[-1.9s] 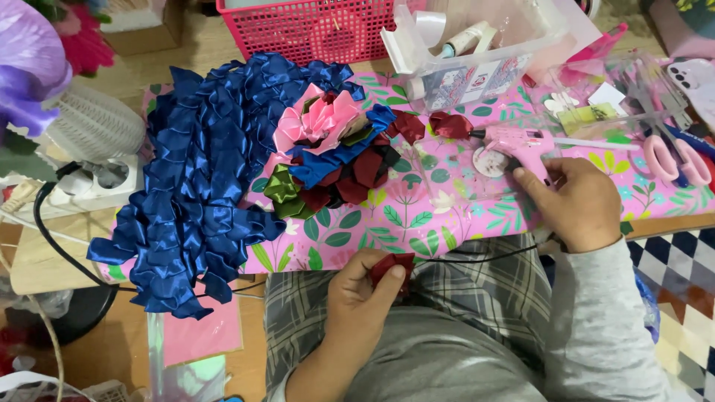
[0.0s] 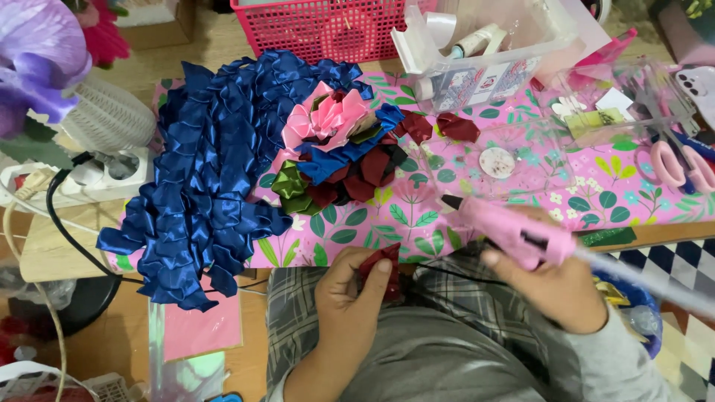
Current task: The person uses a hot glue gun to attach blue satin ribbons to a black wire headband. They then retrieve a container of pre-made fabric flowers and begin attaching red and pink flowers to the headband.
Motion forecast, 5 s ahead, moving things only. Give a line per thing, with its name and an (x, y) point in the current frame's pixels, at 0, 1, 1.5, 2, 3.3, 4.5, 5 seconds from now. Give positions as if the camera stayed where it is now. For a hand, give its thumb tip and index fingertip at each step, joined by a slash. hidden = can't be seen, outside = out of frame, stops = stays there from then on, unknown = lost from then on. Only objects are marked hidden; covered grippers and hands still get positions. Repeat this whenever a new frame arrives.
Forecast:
pink hot glue gun: (508, 229) (517, 141) (517, 141) (517, 141) (517, 141) (496, 266) (474, 274)
dark red satin petal chain: (382, 270) (346, 270) (386, 272) (406, 284) (399, 263) (394, 262) (392, 262)
dark red satin petal: (359, 186) (363, 187) (425, 248) (432, 260) (400, 251) hidden hidden
left hand: (384, 263)/(386, 267) (346, 263)/(348, 263) (388, 264)/(392, 264) (408, 273)/(413, 288) (403, 268)/(405, 259) (392, 256)/(393, 253) (390, 257)/(393, 255)
right hand: (483, 252)/(488, 241) (376, 196)/(373, 181) (438, 241)/(406, 216) (442, 260)/(416, 202) (412, 268)/(428, 272) (471, 280)/(471, 259) (455, 282)/(465, 275)

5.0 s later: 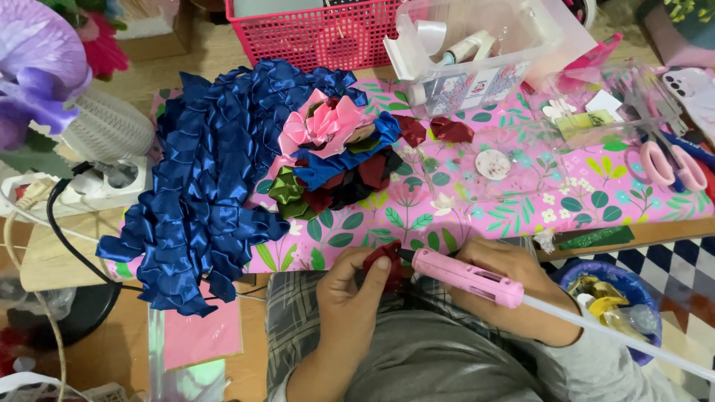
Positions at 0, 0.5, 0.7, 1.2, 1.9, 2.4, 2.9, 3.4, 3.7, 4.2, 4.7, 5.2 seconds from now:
pink hot glue gun: (466, 277) (464, 276) (499, 230) (502, 152) stops
dark red satin petal chain: (385, 266) (386, 266) (381, 267) (359, 263) (348, 266) (392, 282) (399, 285) (401, 287) (393, 276) stops
dark red satin petal: (372, 172) (372, 172) (372, 172) (372, 172) (385, 179) (404, 244) (401, 244) (399, 246) (390, 246) (390, 249) hidden hidden
left hand: (384, 262)/(386, 260) (385, 262)/(388, 264) (377, 260)/(380, 258) (356, 258)/(359, 257) (345, 263)/(349, 259) (383, 265)/(389, 268) (384, 269)/(394, 260) (395, 268)/(399, 268) (386, 264)/(394, 256) (388, 268)/(385, 249) (379, 265)/(379, 259) (383, 268)/(383, 262)
right hand: (448, 285)/(457, 278) (452, 280)/(468, 280) (476, 247)/(486, 237) (503, 154)/(540, 156) (405, 183)/(397, 157) (422, 232)/(427, 175) (420, 234)/(422, 189) (417, 241)/(418, 199) (403, 262)/(405, 248) (399, 268)/(421, 270) (443, 259)/(443, 220) (503, 183)/(532, 181)

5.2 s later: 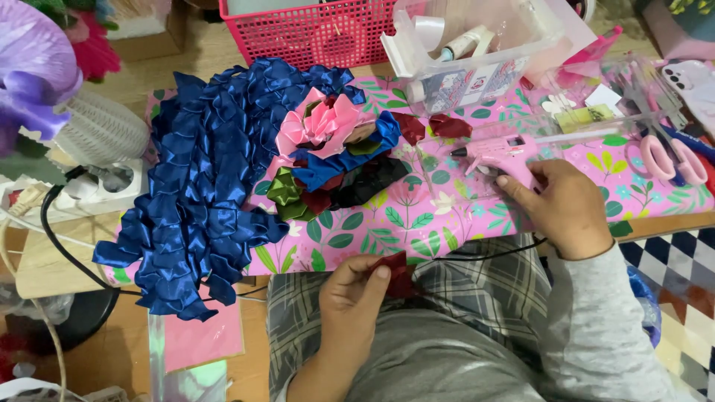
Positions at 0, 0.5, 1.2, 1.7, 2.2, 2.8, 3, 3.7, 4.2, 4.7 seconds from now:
pink hot glue gun: (505, 153) (513, 245) (457, 279) (460, 277) (493, 180) (479, 150) stops
dark red satin petal chain: (394, 275) (393, 275) (389, 276) (383, 275) (352, 272) (317, 274) (311, 279) (346, 252) (316, 260) (312, 268)
long dark red petal strip: (315, 201) (315, 201) (315, 201) (315, 201) (315, 201) (315, 201) (315, 201) (342, 193) (328, 182) (301, 113)
black satin petal strip: (369, 181) (369, 181) (369, 181) (369, 181) (369, 181) (369, 181) (369, 181) (369, 181) (369, 181) (325, 161)
left hand: (383, 271)/(384, 265) (381, 265)/(380, 256) (375, 268)/(375, 257) (372, 269)/(373, 258) (339, 265)/(339, 255) (295, 269)/(297, 262) (290, 274)/(292, 266) (329, 244)/(333, 234) (295, 252)/(299, 247) (286, 260)/(292, 255)
right hand: (502, 182)/(531, 180) (483, 279)/(475, 261) (433, 290)/(439, 281) (437, 284)/(453, 285) (486, 212)/(497, 204) (361, 212)/(362, 194) (326, 201)/(317, 202) (363, 190)/(358, 185) (351, 169)/(346, 170) (339, 99)/(329, 63)

